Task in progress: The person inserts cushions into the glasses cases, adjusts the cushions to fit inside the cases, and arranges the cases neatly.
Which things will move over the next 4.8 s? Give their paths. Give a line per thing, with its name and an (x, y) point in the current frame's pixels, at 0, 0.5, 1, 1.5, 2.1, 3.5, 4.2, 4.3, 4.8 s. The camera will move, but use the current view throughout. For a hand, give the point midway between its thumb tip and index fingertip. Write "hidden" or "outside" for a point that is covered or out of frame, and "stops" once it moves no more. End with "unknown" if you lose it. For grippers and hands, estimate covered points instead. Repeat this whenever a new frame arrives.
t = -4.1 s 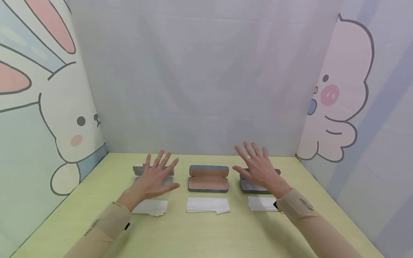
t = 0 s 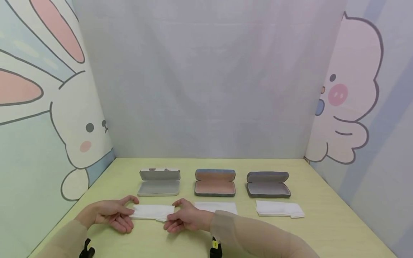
folded white tissue cushion: (152, 212) (153, 213) (153, 212) (155, 208) (154, 199) (154, 186) (156, 184) (156, 183) (157, 180)
left hand: (132, 211) (134, 213) (136, 215) (136, 208) (134, 201) (133, 189) (136, 185) stops
right hand: (167, 215) (168, 217) (167, 221) (167, 215) (167, 206) (168, 189) (170, 185) stops

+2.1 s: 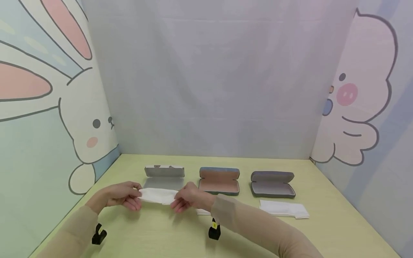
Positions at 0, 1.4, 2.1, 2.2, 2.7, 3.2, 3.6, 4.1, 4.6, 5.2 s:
folded white tissue cushion: (158, 196) (158, 183) (160, 181) (160, 180) (162, 177) (162, 178) (163, 179) (163, 180) stops
left hand: (138, 197) (138, 185) (141, 181) (141, 180) (142, 178) (142, 179) (144, 181) (145, 182) stops
right hand: (171, 203) (172, 186) (174, 182) (173, 182) (175, 181) (174, 184) (175, 184) (176, 185) stops

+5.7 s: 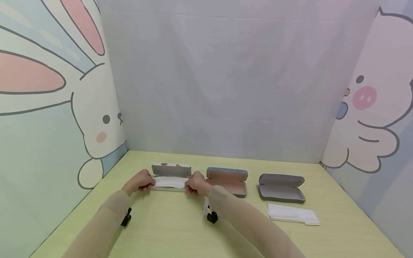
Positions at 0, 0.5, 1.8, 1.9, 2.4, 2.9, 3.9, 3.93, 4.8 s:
left hand: (149, 187) (151, 184) (151, 180) (151, 180) (151, 179) (150, 180) (153, 184) stops

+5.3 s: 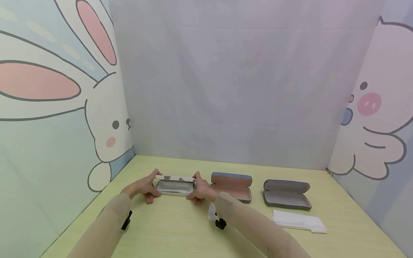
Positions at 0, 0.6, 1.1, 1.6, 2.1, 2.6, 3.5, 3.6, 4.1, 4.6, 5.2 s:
white glasses case with brown spots: (175, 185) (175, 186) (176, 185) (176, 185) (176, 186) (185, 185) stops
left hand: (160, 188) (159, 188) (160, 188) (159, 189) (159, 189) (167, 183) (185, 180) (186, 181) (192, 185) (197, 189) (202, 194)
right hand: (188, 190) (188, 191) (187, 191) (188, 192) (187, 191) (190, 172) (203, 174) (205, 174) (216, 178) (229, 180) (242, 187)

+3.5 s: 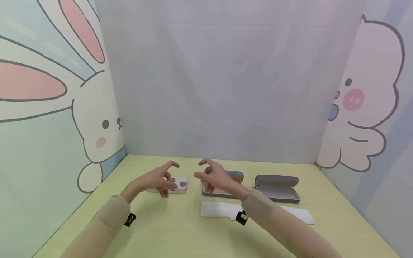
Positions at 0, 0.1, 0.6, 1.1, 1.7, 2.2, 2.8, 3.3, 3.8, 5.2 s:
left hand: (177, 179) (179, 179) (185, 183) (189, 187) (195, 192) (196, 197) (200, 203) (201, 206) (200, 206) (205, 212)
right hand: (195, 172) (197, 172) (208, 175) (221, 177) (234, 184) (241, 192) (245, 201) (244, 207) (243, 210) (240, 214)

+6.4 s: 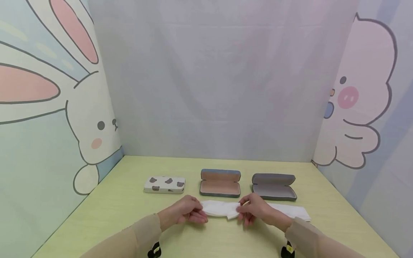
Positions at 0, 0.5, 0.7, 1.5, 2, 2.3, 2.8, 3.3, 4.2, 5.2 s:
folded white tissue cushion: (220, 209) (221, 202) (221, 199) (223, 190) (222, 186) (221, 185) (221, 185) (220, 187) stops
left hand: (203, 212) (203, 205) (204, 202) (205, 194) (206, 189) (205, 187) (206, 188) (205, 188) (204, 194) (204, 185)
right hand: (237, 213) (240, 205) (240, 203) (241, 194) (240, 190) (239, 188) (238, 187) (236, 189) (238, 191) (237, 187)

